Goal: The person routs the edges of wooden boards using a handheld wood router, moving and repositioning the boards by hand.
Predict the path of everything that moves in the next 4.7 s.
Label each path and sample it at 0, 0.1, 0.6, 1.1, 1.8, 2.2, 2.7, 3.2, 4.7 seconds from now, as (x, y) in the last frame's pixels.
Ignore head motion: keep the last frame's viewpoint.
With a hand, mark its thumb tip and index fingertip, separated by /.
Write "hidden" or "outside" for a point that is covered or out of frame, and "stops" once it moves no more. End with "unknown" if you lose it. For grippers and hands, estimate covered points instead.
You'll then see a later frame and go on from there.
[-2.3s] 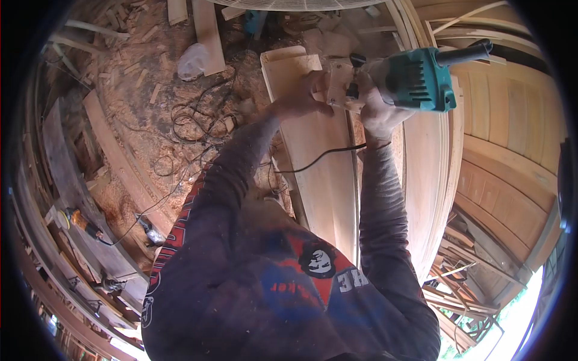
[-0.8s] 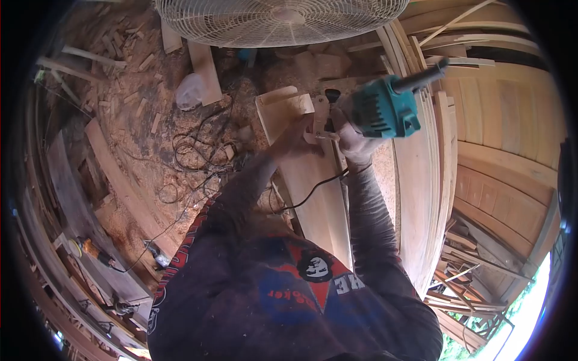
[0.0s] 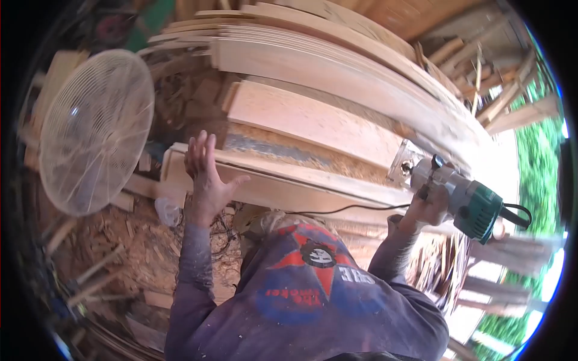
teal and silver handheld wood router: (456, 197) (464, 233) (443, 335) (440, 332) (437, 350) (434, 345) (434, 321) (431, 246) (471, 228)
long wooden board with grey streaks: (303, 177) (325, 181) (397, 206) (375, 203) (385, 204) (377, 200) (384, 201) (376, 192) (403, 201)
left hand: (246, 177)/(213, 139) (316, 200)/(317, 160) (376, 216)/(366, 201) (344, 215)/(357, 194) (297, 222)/(329, 210) (303, 212)/(336, 203) (357, 216)/(380, 209) (354, 205)/(353, 198) (350, 209)/(356, 199)
right hand: (436, 188)/(457, 175) (453, 224)/(470, 221) (444, 336)/(452, 332) (440, 335)/(448, 329) (442, 343)/(447, 347) (441, 330)/(444, 343) (438, 303)/(446, 314) (425, 228)/(433, 236) (465, 219)/(469, 223)

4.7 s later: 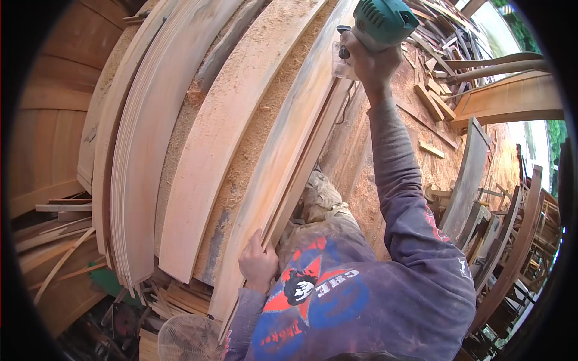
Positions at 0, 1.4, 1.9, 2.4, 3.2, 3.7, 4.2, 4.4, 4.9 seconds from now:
teal and silver handheld wood router: (377, 25) outside outside stops
long wooden board with grey streaks: (284, 140) (308, 85) (319, 79) (325, 86) (331, 91) (331, 90) (328, 92) (326, 92) (321, 87)
left hand: (267, 243)/(258, 230) (264, 250)/(257, 235) (260, 251)/(252, 247) (262, 256)/(251, 251) (258, 261)/(245, 256) (258, 262)/(247, 256) (252, 257)/(243, 257) (259, 261)/(247, 259) (265, 260)/(254, 255)
right hand: (350, 34)/(365, 25) outside outside outside outside outside outside stops

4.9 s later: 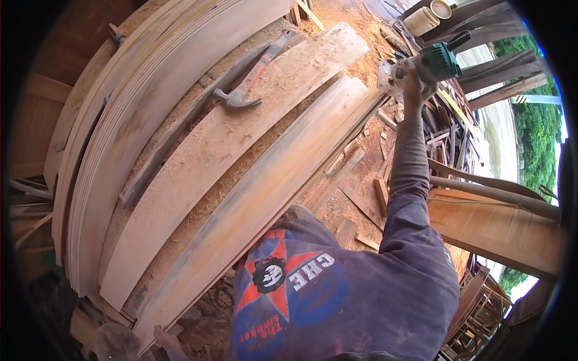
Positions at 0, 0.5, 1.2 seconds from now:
teal and silver handheld wood router: (426, 68) (410, 86) (339, 178)
long wooden board with grey streaks: (251, 194) (241, 198) (210, 243)
right hand: (410, 63)/(413, 59) (388, 84)/(399, 77) (309, 179)/(322, 164)

